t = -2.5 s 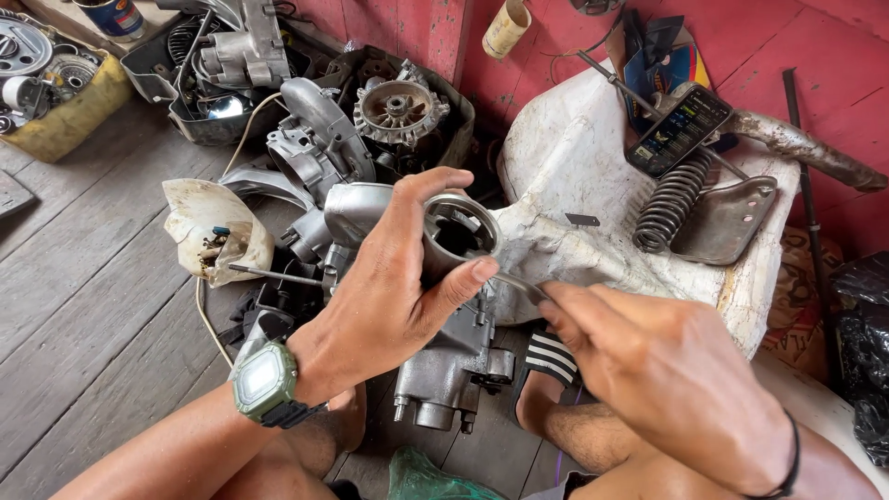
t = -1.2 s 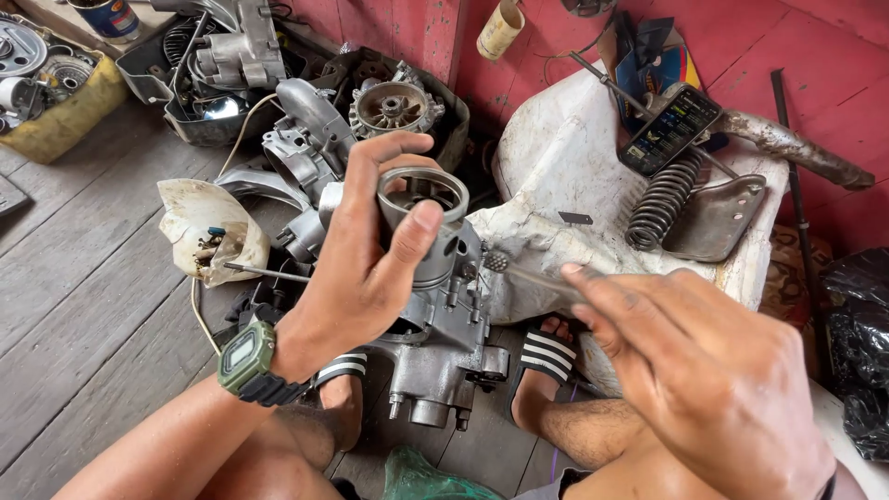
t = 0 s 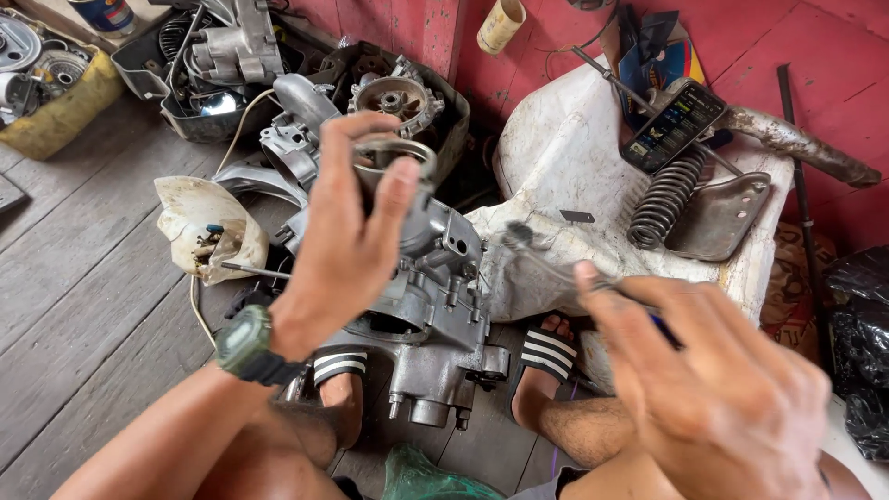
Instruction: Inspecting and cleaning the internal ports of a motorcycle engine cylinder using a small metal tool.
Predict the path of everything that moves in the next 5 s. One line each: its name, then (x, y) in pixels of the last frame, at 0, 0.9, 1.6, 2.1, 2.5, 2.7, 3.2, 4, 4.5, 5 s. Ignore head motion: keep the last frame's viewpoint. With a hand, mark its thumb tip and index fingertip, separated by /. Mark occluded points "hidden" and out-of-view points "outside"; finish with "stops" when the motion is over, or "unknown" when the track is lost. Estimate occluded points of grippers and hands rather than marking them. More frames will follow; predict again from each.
silver metal piston: (393, 187) (428, 244) (439, 284) (485, 240) (485, 221) (484, 203) (452, 219) (446, 208) stops
toothbrush with blue and clear handle: (597, 283) (569, 326) (642, 284) (559, 201) (559, 193) (559, 172) (581, 259) (537, 265) (529, 268) (531, 271)
left hand: (406, 165)/(397, 133) (429, 286)/(435, 171) (481, 323)/(443, 209) (488, 270)/(494, 173) (504, 248)/(486, 161) (477, 199)/(499, 167) (419, 146)/(484, 182) (410, 153)/(471, 168) (414, 161)/(471, 168) (416, 166)/(473, 168)
right hand: (608, 287)/(580, 275) (598, 359)/(584, 323) (645, 295)/(641, 262) (518, 270)/(516, 186) (489, 264)/(503, 195) (506, 244)/(525, 176) (593, 258)/(579, 246) (558, 288)/(538, 240) (546, 289)/(548, 289) (523, 287)/(529, 280)

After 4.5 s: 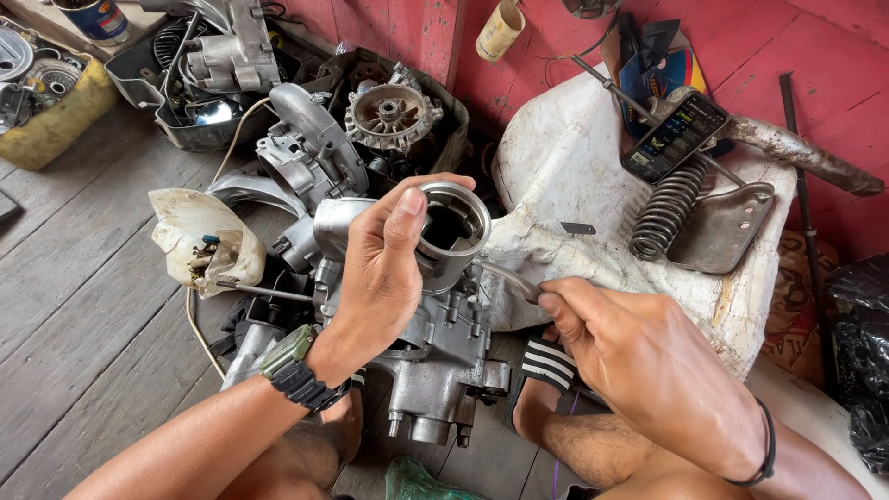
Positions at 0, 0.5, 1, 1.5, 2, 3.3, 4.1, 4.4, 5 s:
silver metal piston: (447, 236) (448, 239) (446, 236) (456, 242) (465, 254) (363, 212) (421, 234) (428, 235) (415, 232)
toothbrush with blue and clear handle: (532, 290) (535, 296) (525, 293) (523, 299) (528, 312) (582, 296) (544, 285) (531, 288) (519, 285)
left hand: (413, 190)/(472, 191) (416, 197)/(474, 193) (410, 199)/(469, 192) (427, 210)/(479, 197) (435, 224)/(490, 208) (310, 150)/(393, 159) (372, 175)/(453, 183) (389, 174)/(463, 191) (367, 176)/(443, 184)
right hand: (549, 314)/(552, 312) (526, 313)/(532, 304) (532, 301)/(508, 283) (522, 323)/(527, 303) (531, 319)/(516, 331) (586, 315)/(571, 290) (602, 311)/(527, 279) (550, 368)/(517, 295) (552, 315)/(510, 285)

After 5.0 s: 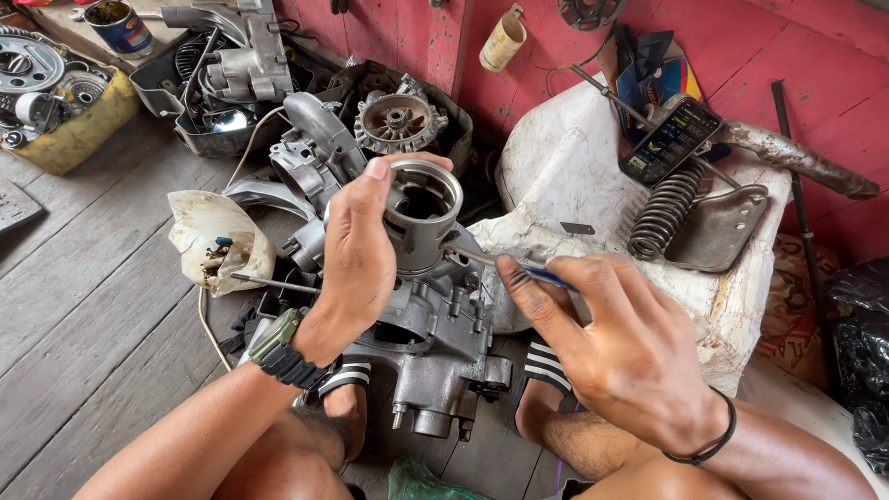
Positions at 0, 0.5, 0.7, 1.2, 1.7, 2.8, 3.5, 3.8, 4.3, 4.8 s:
silver metal piston: (421, 215) (425, 216) (435, 235) (436, 277) (419, 263) (461, 313) (444, 295) (449, 304) (440, 292) (445, 302)
toothbrush with blue and clear handle: (517, 267) (500, 274) (508, 288) (555, 328) (532, 284) (520, 334) (536, 299) (547, 316) (536, 299) (535, 293)
left hand: (378, 162)/(447, 173) (389, 182)/(447, 173) (400, 215)/(457, 193) (398, 288)/(457, 228) (418, 357)/(431, 208) (503, 359)/(494, 260) (489, 343)/(467, 239) (490, 353)/(477, 249) (488, 337)/(461, 233) (489, 346)/(470, 242)
right hand: (548, 295)/(508, 267) (562, 315)/(508, 258) (533, 319)/(513, 282) (566, 313)/(572, 350) (550, 300)/(546, 281) (531, 337)/(518, 340) (559, 310)/(552, 298) (563, 317)/(544, 329) (557, 302)/(549, 287) (554, 298)/(549, 282)

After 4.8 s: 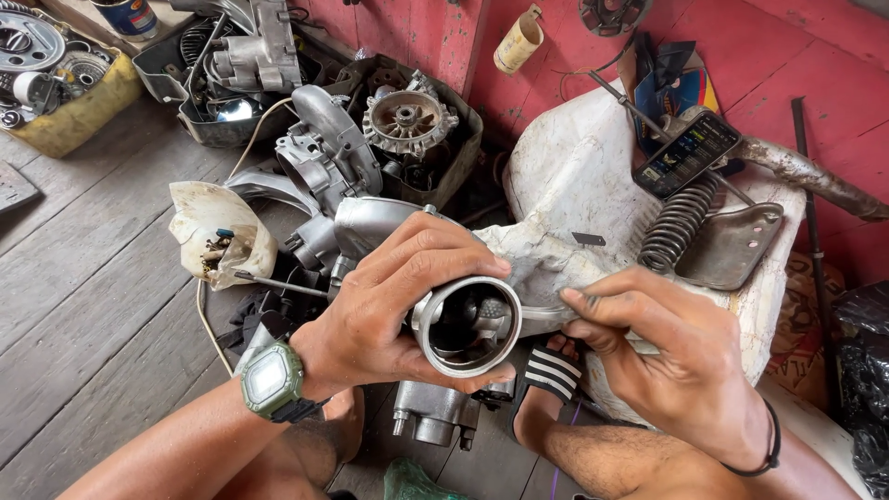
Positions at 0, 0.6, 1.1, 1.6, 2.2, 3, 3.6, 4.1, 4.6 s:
silver metal piston: (467, 326) (477, 341) (468, 329) (444, 332) (460, 318) (472, 312) (480, 323) stops
toothbrush with blue and clear handle: (556, 315) (563, 339) (562, 322) (616, 290) (616, 302) (552, 317) (542, 328) (545, 317) (543, 321)
left hand: (510, 374)/(497, 266) (521, 388)/(508, 282) (512, 375)/(495, 271) (498, 377)/(466, 268) (509, 365)/(478, 261) (507, 351)/(502, 264) (511, 357)/(515, 277) stops
right hand: (575, 322)/(570, 304) (586, 351)/(568, 341) (579, 326)/(575, 312) (609, 298)/(623, 299) (615, 317)/(612, 286) (591, 325)/(565, 301) (576, 341)/(543, 321) (577, 323)/(551, 321) (567, 326)/(542, 316)

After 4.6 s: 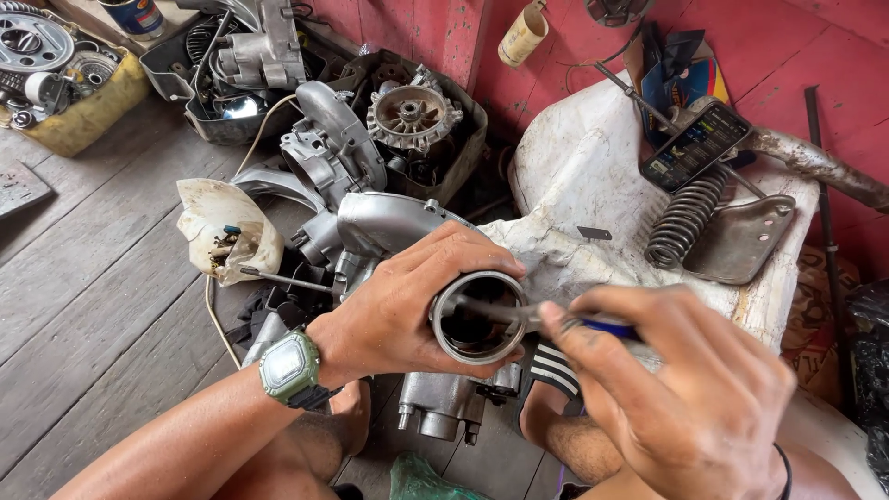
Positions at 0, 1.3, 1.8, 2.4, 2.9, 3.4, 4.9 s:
silver metal piston: (479, 315) (515, 258) (465, 216) (453, 228) (469, 266) (481, 263) (472, 323)
toothbrush with blue and clear handle: (546, 318) (616, 284) (602, 273) (562, 293) (577, 299) (564, 307) (590, 301)
left hand: (518, 359)/(514, 270) (545, 321)/(502, 199) (505, 252)/(470, 152) (505, 255)/(444, 178) (508, 300)/(463, 199) (517, 287)/(475, 199) (499, 310)/(481, 248)
right hand: (570, 323)/(545, 313) (551, 310)/(534, 202) (617, 298)/(588, 258) (594, 317)/(557, 265) (595, 320)/(569, 288) (581, 331)/(556, 289) (613, 296)/(585, 278)

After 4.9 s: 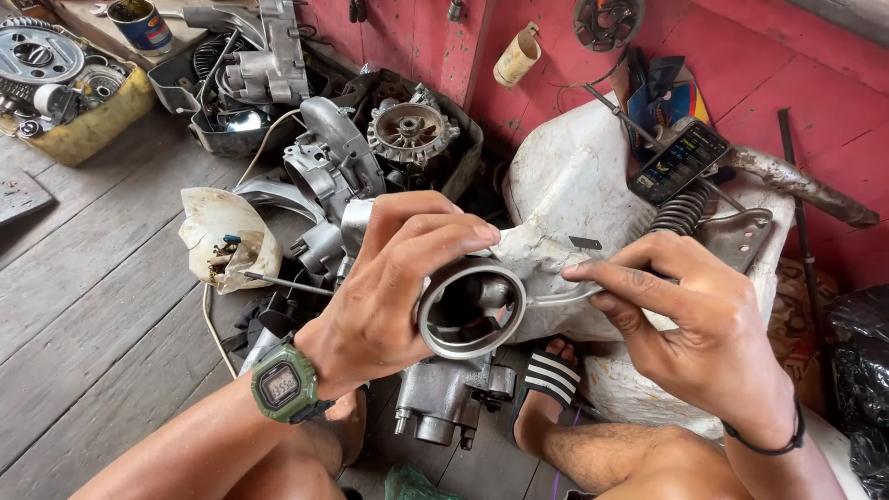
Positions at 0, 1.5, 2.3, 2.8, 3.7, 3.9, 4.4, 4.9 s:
silver metal piston: (469, 306) (463, 290) (496, 343) (446, 224) (472, 223) (468, 227) (502, 265) (505, 286)
toothbrush with blue and clear handle: (576, 293) (598, 285) (649, 278) (607, 264) (577, 231) (574, 239) (538, 297) (556, 280)
left hand: (494, 296)/(478, 236) (497, 301)/(475, 237) (503, 320)/(524, 284) (451, 195)/(463, 193) (464, 174)/(474, 196) (458, 181)/(470, 201) (461, 217)/(503, 256) (525, 336)/(533, 221)
right hand: (598, 288)/(572, 271) (615, 315)/(584, 267) (648, 283)/(627, 263) (611, 279)/(601, 257) (548, 246)/(584, 224) (542, 251)/(577, 228) (499, 323)/(503, 229) (520, 353)/(517, 243)

